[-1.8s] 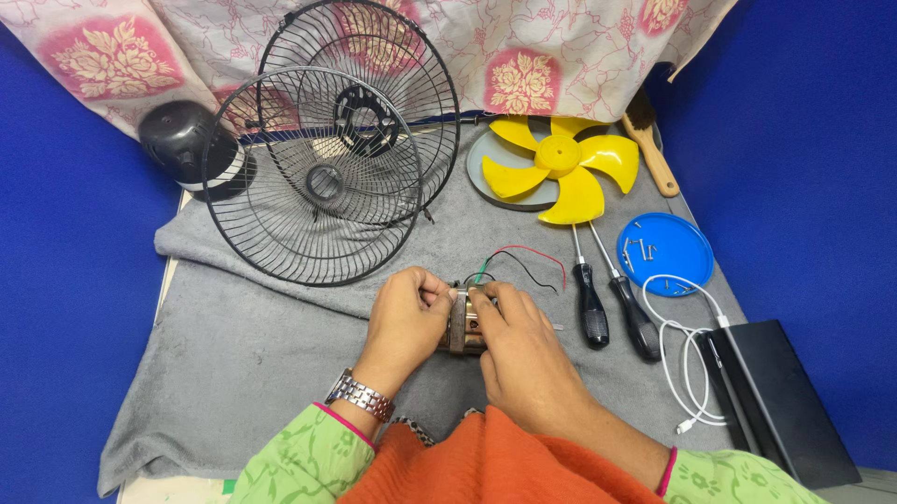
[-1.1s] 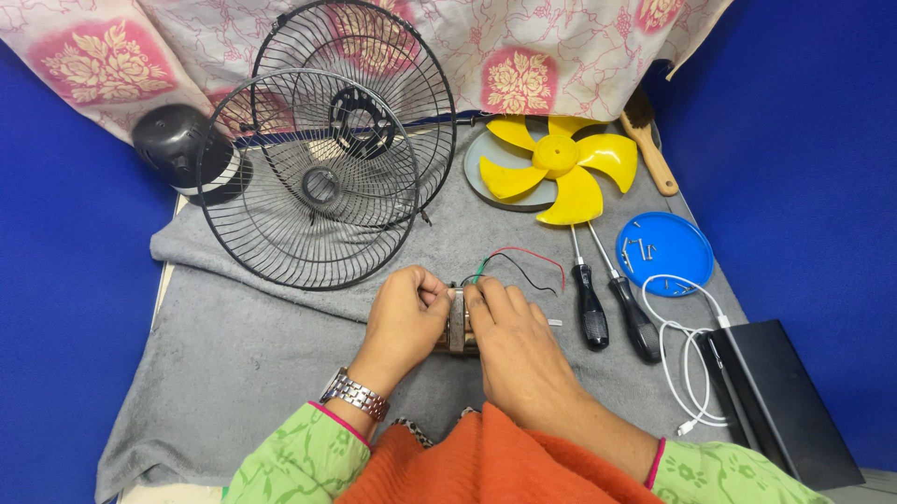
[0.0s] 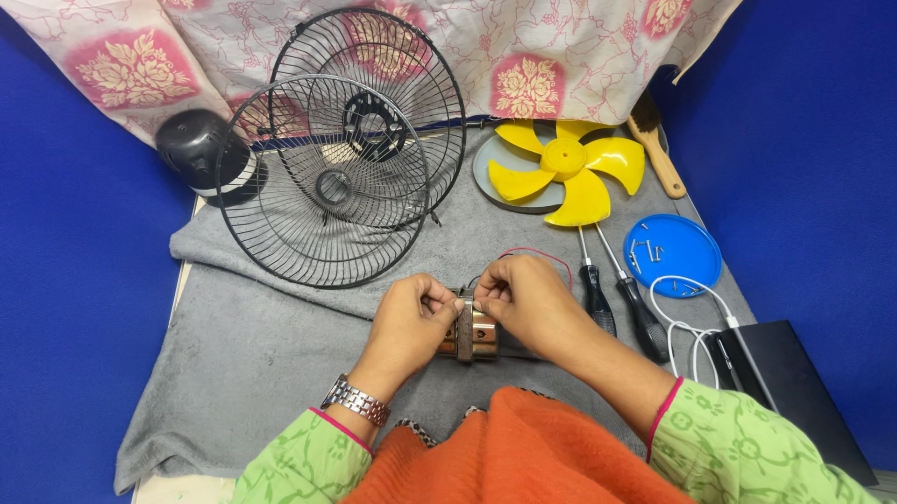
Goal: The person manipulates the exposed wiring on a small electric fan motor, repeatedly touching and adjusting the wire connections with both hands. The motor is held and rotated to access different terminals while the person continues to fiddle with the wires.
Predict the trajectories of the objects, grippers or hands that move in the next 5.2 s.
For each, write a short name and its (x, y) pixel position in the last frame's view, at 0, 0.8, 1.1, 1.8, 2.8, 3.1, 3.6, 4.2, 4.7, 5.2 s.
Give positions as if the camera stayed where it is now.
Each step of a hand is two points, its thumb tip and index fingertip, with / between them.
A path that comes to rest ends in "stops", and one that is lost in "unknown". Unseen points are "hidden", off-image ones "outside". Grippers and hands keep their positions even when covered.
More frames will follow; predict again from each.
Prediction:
metal fan motor with wires: (468, 329) (468, 331) (466, 331) (467, 331) (467, 332) (468, 331) (468, 331) (468, 330) (465, 327) (463, 310)
right hand: (484, 304)/(484, 297) (480, 307)/(483, 296) (479, 308)/(480, 291) (482, 312)/(482, 300) (483, 310)/(484, 300) (481, 310)/(485, 304) (480, 310)/(486, 304) (482, 311)/(486, 305) (478, 302)/(479, 301) (465, 356)/(462, 269)

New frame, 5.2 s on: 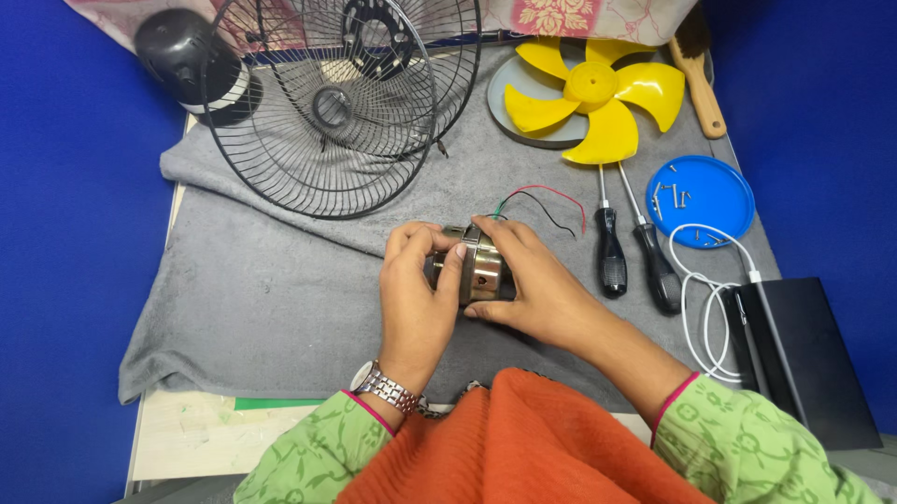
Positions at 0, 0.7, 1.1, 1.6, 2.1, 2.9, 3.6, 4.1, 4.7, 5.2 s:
metal fan motor with wires: (472, 266) (463, 280) (464, 287) (465, 290) (469, 280) (687, 52) (671, 47) (720, 32) (688, 50) (579, 118)
left hand: (460, 247)/(449, 249) (453, 258)/(444, 258) (455, 263)/(445, 263) (455, 267)/(443, 265) (452, 263)/(442, 259) (606, 122)/(646, 49) (549, 132)/(591, 87) (578, 148)/(618, 69) (620, 179)/(639, 32) (588, 157)/(544, 108)
right hand: (470, 316)/(474, 220) (484, 261)/(488, 252) (478, 268)/(483, 261) (483, 264)/(487, 256) (480, 338)/(480, 232) (645, 108)/(640, 60) (613, 135)/(660, 39) (655, 125)/(712, 10) (612, 143)/outside (556, 187)/(656, 39)

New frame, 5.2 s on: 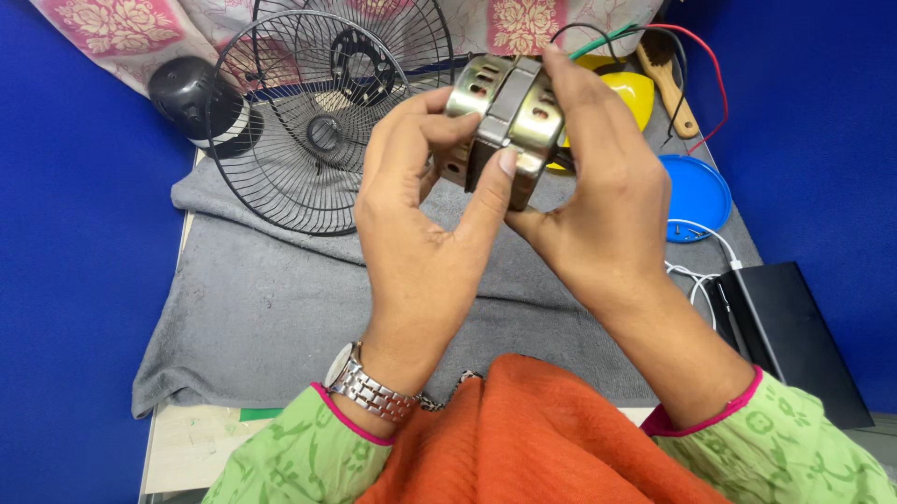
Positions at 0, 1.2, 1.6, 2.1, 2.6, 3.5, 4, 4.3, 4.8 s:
metal fan motor with wires: (502, 126) (476, 225) (472, 230) (468, 234) (465, 236) (486, 61) (469, 67) (478, 77) (458, 85)
long silver bolt: (622, 213) (622, 213) (629, 188) (637, 155) (645, 121) hidden hidden hidden hidden
left hand: (508, 158)/(468, 119) (496, 258)/(452, 202) (494, 266)/(446, 206) (491, 269)/(444, 210) (487, 273)/(435, 219) (468, 129)/(429, 6) (459, 137)/(432, 13) (465, 153)/(436, 23) (452, 161)/(418, 36)
right hand: (499, 189)/(554, 57) (671, 172)/(674, 167) (656, 175)/(661, 177) (658, 168)/(662, 171) (648, 129)/(652, 122) outside outside outside (529, 43)/(527, 20)

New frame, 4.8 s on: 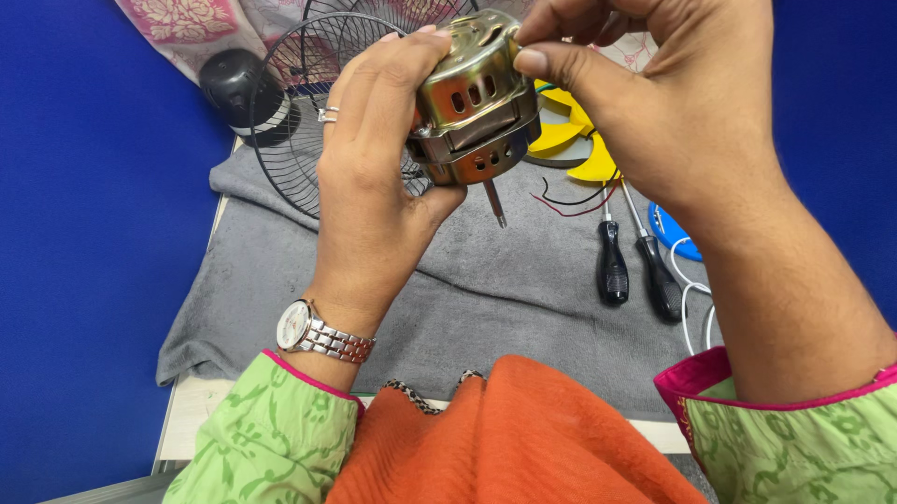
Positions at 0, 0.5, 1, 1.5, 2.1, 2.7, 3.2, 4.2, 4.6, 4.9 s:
metal fan motor with wires: (474, 101) (421, 106) (385, 137) (421, 160) (443, 224) (436, 223) (461, 221) (463, 212) stops
left hand: (467, 167)/(438, 60) (448, 177)/(387, 77) (426, 174)/(324, 91) (438, 213)/(387, 105) (440, 238)/(420, 225) (438, 217)/(417, 213) (464, 224)/(445, 212) (463, 206)/(443, 201) stops
right hand: (540, 66)/(538, 46) (496, 96)/(469, 39) (407, 184)/(447, 109) (406, 192)/(442, 140) (440, 257)/(465, 197) (457, 268)/(472, 191) (474, 262)/(487, 189) (701, 200)/(701, 194) (677, 218)/(692, 211) (684, 212)/(688, 207)

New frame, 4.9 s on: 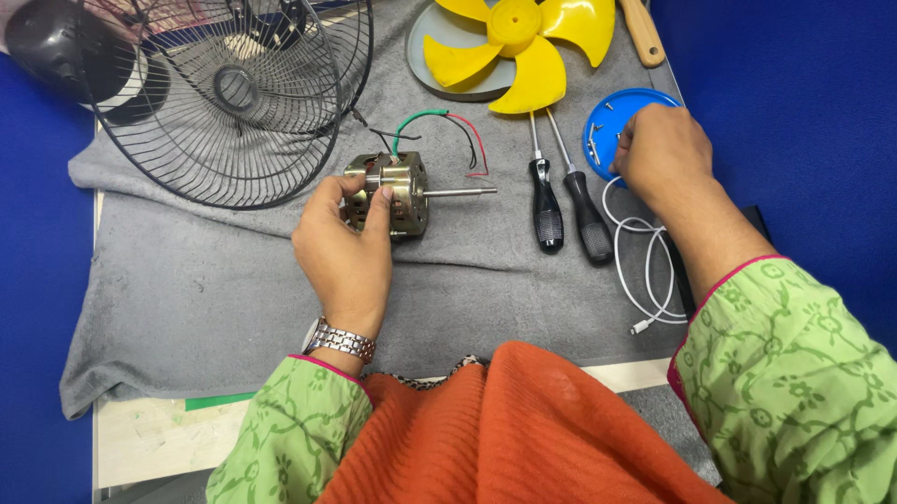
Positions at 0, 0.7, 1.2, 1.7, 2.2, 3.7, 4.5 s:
small metal nut: hidden (425, 170) (405, 195) hidden hidden hidden hidden
left hand: (384, 188)/(361, 185) (386, 193)/(356, 184) (386, 195)/(360, 196) (387, 198)/(361, 193) (386, 196)/(359, 191) (431, 216)/(382, 164) (427, 214)/(374, 173)
right hand: (622, 159)/(626, 154) (433, 178)/(427, 162) (413, 204)/(407, 187) (419, 203)/(411, 189) (417, 204)/(414, 191) (443, 192)/(438, 185) (436, 190)/(433, 180)

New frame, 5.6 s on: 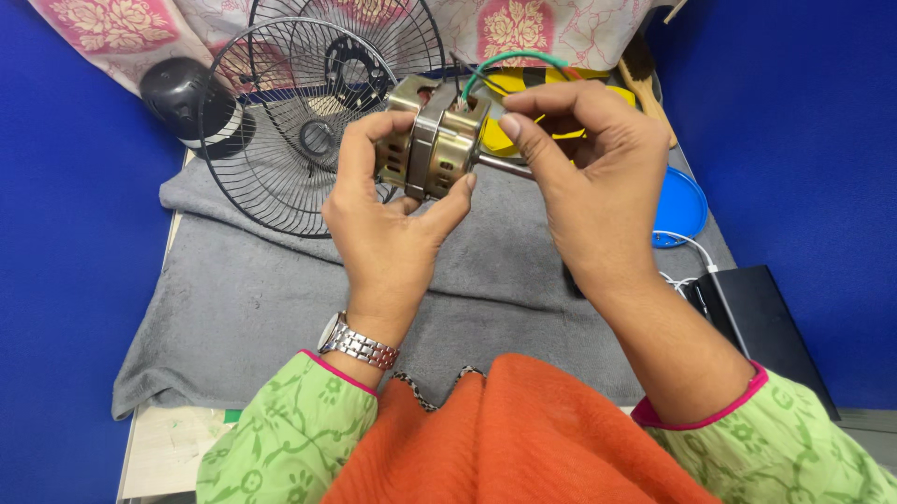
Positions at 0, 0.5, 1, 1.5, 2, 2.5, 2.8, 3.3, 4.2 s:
metal fan motor with wires: (432, 140) (440, 134) (442, 136) (444, 142) (440, 216) (437, 232) (440, 234) (440, 237) (432, 235)
left hand: (468, 178)/(412, 124) (482, 175)/(425, 106) (481, 179)/(423, 114) (483, 187)/(429, 121) (464, 237)/(430, 193) (467, 245)/(432, 214) (466, 253)/(430, 215) (462, 253)/(430, 209) (454, 253)/(424, 215)
right hand: (507, 123)/(510, 107) (485, 139)/(489, 121) (481, 147)/(488, 128) (479, 152)/(486, 136) (466, 216)/(468, 202) (463, 228)/(461, 221) (465, 226)/(467, 219) (459, 229)/(461, 221) (451, 226)/(455, 218)

